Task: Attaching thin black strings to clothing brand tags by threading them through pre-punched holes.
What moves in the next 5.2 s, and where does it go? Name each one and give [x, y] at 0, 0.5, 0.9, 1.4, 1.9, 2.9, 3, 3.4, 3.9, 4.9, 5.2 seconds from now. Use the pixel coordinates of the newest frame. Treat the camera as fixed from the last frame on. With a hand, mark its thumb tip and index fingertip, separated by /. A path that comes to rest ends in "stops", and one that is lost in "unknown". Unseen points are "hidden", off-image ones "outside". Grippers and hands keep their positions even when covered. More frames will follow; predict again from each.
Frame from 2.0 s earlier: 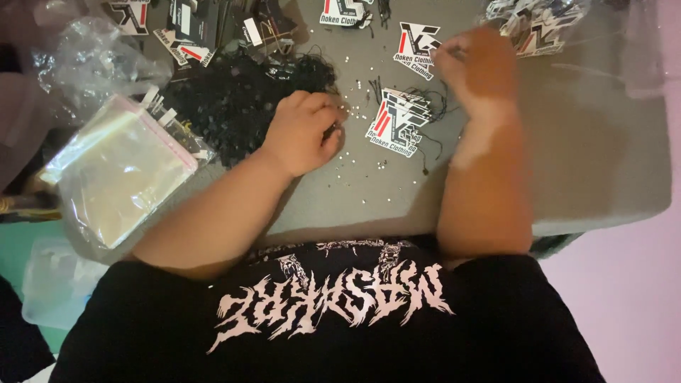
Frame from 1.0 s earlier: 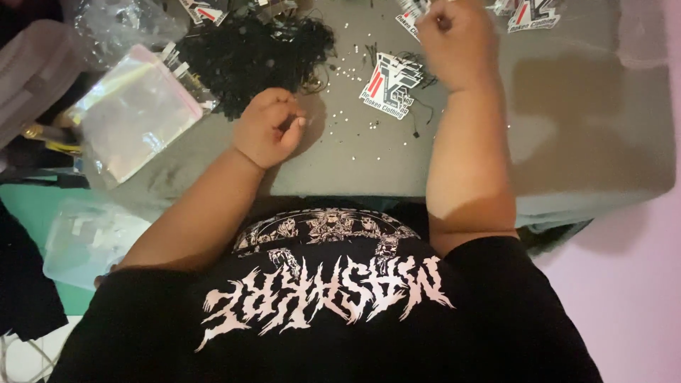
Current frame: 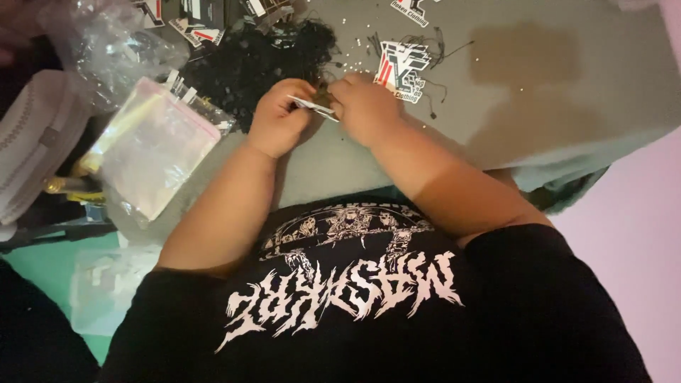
white, red and black clothing tag: [314, 107] [321, 103] [296, 88] [319, 102] [299, 88] [266, 73] [269, 73] [292, 87] [344, 77] outside outside
thin black string: hidden hidden hidden hidden [328, 101] [322, 104] [322, 106] [343, 81] [397, 16] hidden hidden
left hand: [306, 113]/[311, 104] [313, 114]/[315, 115] [293, 95]/[300, 91] [313, 108]/[327, 122] [296, 92]/[306, 103] [260, 78]/[263, 82] [263, 79]/[269, 82] [288, 99]/[292, 106] [337, 84]/[339, 80] outside outside
right hand: [335, 104]/[330, 93] [360, 68]/[358, 80] [358, 73]/[356, 73] [329, 110]/[331, 103] [335, 102]/[337, 102] [338, 113]/[350, 118] [339, 113]/[353, 119] [359, 79]/[355, 69] outside outside outside

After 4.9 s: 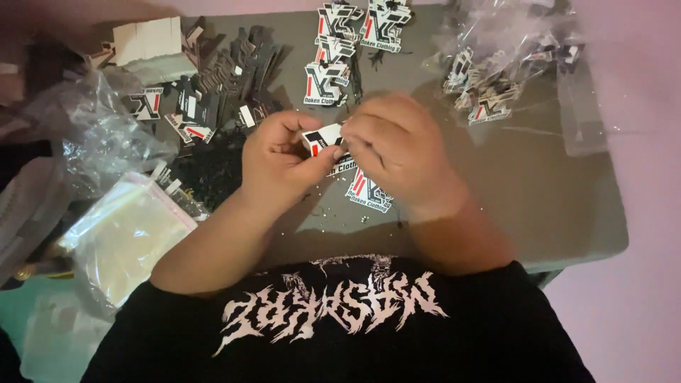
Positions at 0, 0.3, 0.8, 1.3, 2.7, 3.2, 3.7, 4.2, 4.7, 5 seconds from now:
white, red and black clothing tag: [329, 147] [323, 140] [319, 135] [324, 122] [333, 122] [325, 126] [335, 133] [337, 142] [331, 140] [330, 143]
thin black string: hidden hidden hidden hidden hidden [353, 106] [374, 122] [335, 135] [339, 125] [339, 122]
left hand: [338, 149]/[316, 119] [326, 141]/[303, 121] [325, 135]/[310, 120] [326, 131]/[318, 119] [332, 142]/[333, 122] [311, 125]/[307, 112] [317, 124]/[326, 122] [326, 135]/[333, 134] [328, 140]/[325, 127] [322, 137]/[329, 118]
right hand: [347, 126]/[341, 126] [342, 117]/[336, 111] [337, 118]/[327, 124] [338, 114]/[332, 115] [342, 123]/[339, 127] [362, 104]/[358, 104] [378, 115]/[376, 124] [342, 129]/[345, 133] [354, 118]/[353, 132] [362, 116]/[355, 132]

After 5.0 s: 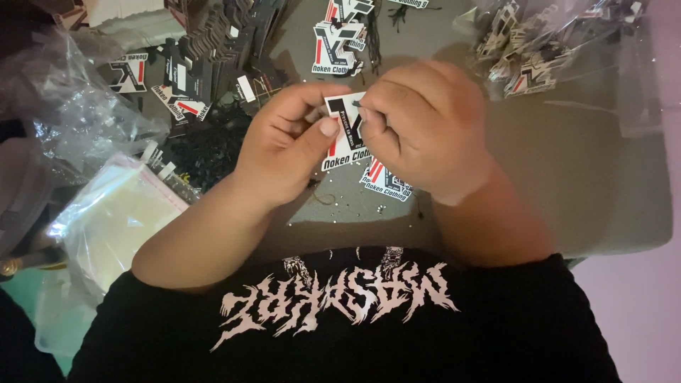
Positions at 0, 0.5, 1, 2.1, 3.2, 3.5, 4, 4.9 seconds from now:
white, red and black clothing tag: [347, 130] [350, 110] [333, 108] [332, 133] [337, 147] [336, 158] [347, 141] [346, 136]
thin black string: [359, 104] [365, 96] [370, 89] [359, 109] hidden hidden hidden [354, 118]
left hand: [336, 123]/[346, 97] [343, 133]/[349, 113] [307, 89]/[282, 65] [327, 122]/[343, 97] [337, 143]/[350, 115] [337, 153]/[348, 126] [346, 147]/[345, 112] [347, 136]/[318, 106]
right hand: [389, 96]/[379, 117] [370, 103]/[368, 113] [376, 90]/[378, 95] [371, 106]/[367, 116] [379, 123]/[372, 127] [378, 126]/[369, 134] [363, 118]/[364, 129] [354, 112]/[355, 122]

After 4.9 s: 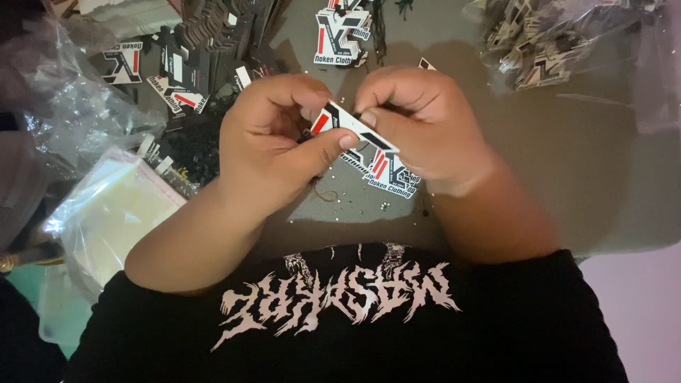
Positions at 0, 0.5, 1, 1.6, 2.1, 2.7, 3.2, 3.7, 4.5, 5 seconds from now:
white, red and black clothing tag: [349, 136] [340, 109] [343, 103] [345, 113] [336, 171] [329, 176] [286, 147] [286, 117] [328, 118] [342, 123]
thin black string: [358, 116] [350, 104] [351, 100] [373, 108] [351, 132] [362, 131] hidden hidden [378, 97] [375, 108]
left hand: [350, 136]/[320, 104] [337, 112]/[314, 98] [343, 116]/[329, 107] [334, 114]/[307, 92] [344, 121]/[353, 122] [346, 139]/[341, 150] [290, 81]/[293, 97] [267, 68]/[326, 88] [327, 107]/[347, 80] [339, 127]/[352, 97]
right hand: [357, 109]/[358, 120] [366, 94]/[368, 111] [361, 97]/[359, 109] [376, 102]/[379, 116] [361, 112]/[362, 128] [368, 128]/[378, 113] [475, 75]/[497, 96] [436, 140]/[455, 142] [380, 83]/[370, 105] [384, 102]/[378, 116]

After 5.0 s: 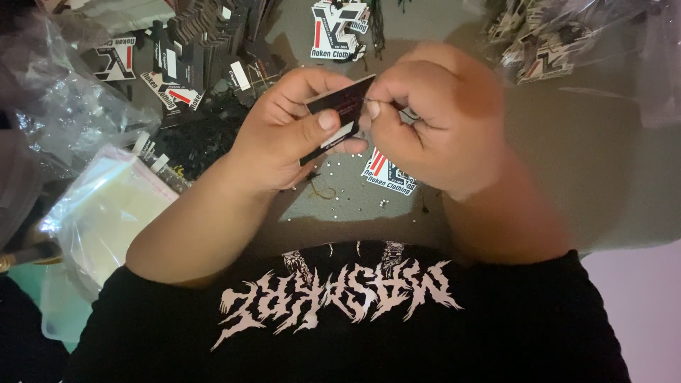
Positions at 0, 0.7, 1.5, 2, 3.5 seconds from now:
white, red and black clothing tag: [338, 117] [345, 122] [346, 138] [332, 93] [367, 146]
thin black string: [371, 101] hidden hidden hidden [427, 78]
left hand: [334, 122]/[348, 90] [342, 133]/[359, 101] [342, 146]/[344, 114] [340, 105]/[316, 75] [357, 114]/[360, 107]
right hand: [381, 95]/[375, 109] [382, 106]/[375, 116] [372, 110]/[367, 128] [375, 88]/[342, 81] [588, 9]/outside

